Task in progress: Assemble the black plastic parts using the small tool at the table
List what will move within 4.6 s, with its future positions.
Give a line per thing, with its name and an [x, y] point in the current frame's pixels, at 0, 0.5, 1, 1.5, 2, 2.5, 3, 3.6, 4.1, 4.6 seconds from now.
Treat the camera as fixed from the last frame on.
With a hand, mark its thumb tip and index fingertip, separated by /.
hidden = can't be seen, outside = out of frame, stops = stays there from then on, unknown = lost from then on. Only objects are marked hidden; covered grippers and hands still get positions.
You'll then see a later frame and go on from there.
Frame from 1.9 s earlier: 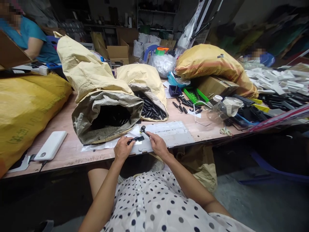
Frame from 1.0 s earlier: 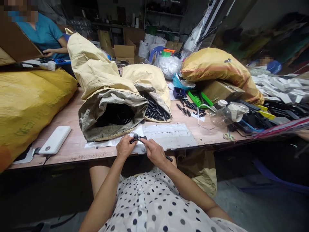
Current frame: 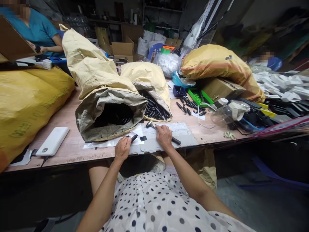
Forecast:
small hammer with black handle: [160, 131] [160, 132] [160, 131] [160, 132] [161, 131] [154, 139] [151, 143] [155, 136] [157, 135] [158, 135]
black plastic part: hidden hidden hidden [116, 117] [135, 140] [135, 140] [135, 140] [134, 139] [134, 136] hidden
left hand: [129, 137]/[130, 145] [138, 165]/[140, 166] [122, 122]/[122, 122] [122, 117]/[120, 116] [134, 143]/[136, 136] [134, 141]/[135, 140] [134, 141]/[136, 139] [135, 139]/[136, 139] [131, 135]/[131, 142] [141, 160]/[143, 164]
right hand: [158, 130]/[155, 126] [157, 130]/[154, 126] [157, 130]/[154, 127] [157, 130]/[154, 127] [158, 130]/[154, 126] [153, 139]/[148, 135] [150, 143]/[144, 137] [153, 136]/[148, 131] [155, 133]/[151, 130] [154, 134]/[151, 130]

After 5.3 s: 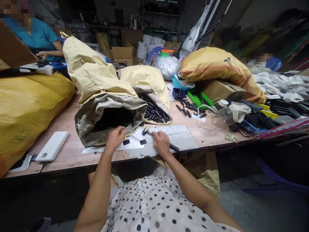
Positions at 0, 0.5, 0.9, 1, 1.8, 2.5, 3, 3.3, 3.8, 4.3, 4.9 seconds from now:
small hammer with black handle: [157, 137] [158, 137] [158, 137] [158, 137] [152, 147] [159, 137] stops
left hand: [125, 132]/[126, 133] [116, 126]/[115, 125] [135, 145]/[136, 144] [135, 145]/[136, 144] [136, 144]/[137, 142] [136, 144]/[137, 143] [137, 145]/[137, 145] [139, 148]/[139, 149] [139, 172]/[140, 172] [136, 171]/[138, 169] [123, 122]/[117, 118]
right hand: [154, 136]/[151, 133] [154, 136]/[151, 133] [154, 136]/[151, 133] [154, 136]/[151, 133] [151, 146]/[145, 140] [156, 135]/[152, 132] stops

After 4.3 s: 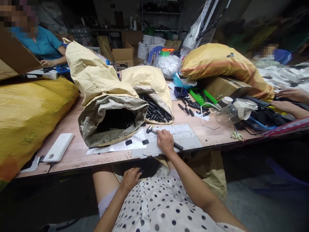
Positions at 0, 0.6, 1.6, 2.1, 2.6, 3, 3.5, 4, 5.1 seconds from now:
small hammer with black handle: [163, 137] [161, 136] [161, 135] [154, 143] [154, 146] [153, 147] [157, 137] stops
black plastic part: hidden hidden [140, 142] [137, 143] [137, 143] [137, 144] [139, 143] [143, 153] hidden
left hand: [139, 171]/[142, 169] [125, 122]/[120, 118] [138, 144]/[138, 141] [136, 145]/[137, 144] [137, 145]/[138, 143] [137, 145]/[138, 143] [137, 146]/[138, 144] [144, 157]/[143, 156] [118, 127]/[122, 124]
right hand: [158, 135]/[155, 131] [158, 134]/[155, 131] [157, 134]/[155, 131] [153, 141]/[147, 136] [152, 146]/[145, 140] [151, 147]/[143, 141] [155, 137]/[150, 133] [156, 134]/[153, 131] [155, 134]/[152, 131]

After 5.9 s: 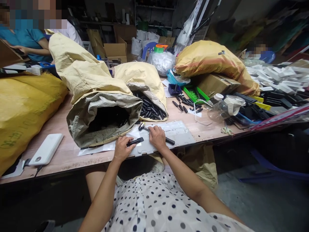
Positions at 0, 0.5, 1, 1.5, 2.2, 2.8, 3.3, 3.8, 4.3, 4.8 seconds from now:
small hammer with black handle: [154, 133] [155, 134] [150, 146] [150, 145] [148, 145] [155, 131] stops
black plastic part: [133, 142] [133, 142] [133, 143] [133, 143] [131, 143] [132, 143] [140, 167] hidden hidden hidden
left hand: [134, 143]/[134, 140] [134, 142]/[134, 141] [134, 143]/[135, 142] [135, 143]/[136, 142] [134, 143]/[134, 143] [134, 142]/[133, 142] [142, 166]/[143, 165] [140, 149]/[140, 148] [119, 120]/[115, 120] [134, 142]/[135, 139]
right hand: [150, 132]/[148, 130] [152, 133]/[148, 128] [148, 146]/[141, 138] [147, 145]/[140, 138] [144, 144]/[138, 138] [150, 129]/[148, 126] stops

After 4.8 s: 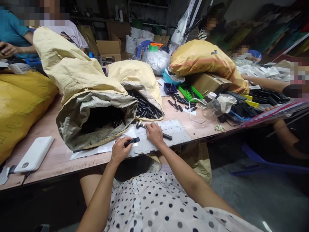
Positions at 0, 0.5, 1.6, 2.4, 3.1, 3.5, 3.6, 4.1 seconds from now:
small hammer with black handle: [151, 130] [153, 132] [146, 145] [144, 147] [151, 132] stops
black plastic part: [130, 142] [129, 141] [129, 141] [128, 142] [131, 144] [139, 169] [136, 166] hidden
left hand: [130, 143]/[131, 139] [130, 142]/[130, 141] [131, 141]/[131, 139] [130, 142]/[131, 141] [132, 144]/[132, 144] [141, 168]/[142, 167] [137, 167]/[139, 165] [115, 134]/[115, 133]
right hand: [147, 129]/[144, 125] [148, 129]/[144, 125] [142, 143]/[137, 138] [139, 145]/[133, 140] [147, 131]/[144, 128] stops

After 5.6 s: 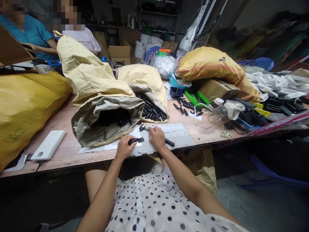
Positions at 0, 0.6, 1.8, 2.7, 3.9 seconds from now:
small hammer with black handle: [154, 133] [149, 145] [156, 135] stops
left hand: [133, 142]/[135, 140] [135, 142]/[137, 141] [135, 144]/[137, 143] [135, 168]/[141, 166] [126, 120]/[124, 118]
right hand: [150, 132]/[147, 128] [146, 143]/[142, 138] [152, 132]/[149, 130] [151, 134]/[149, 131] [150, 134]/[148, 131]

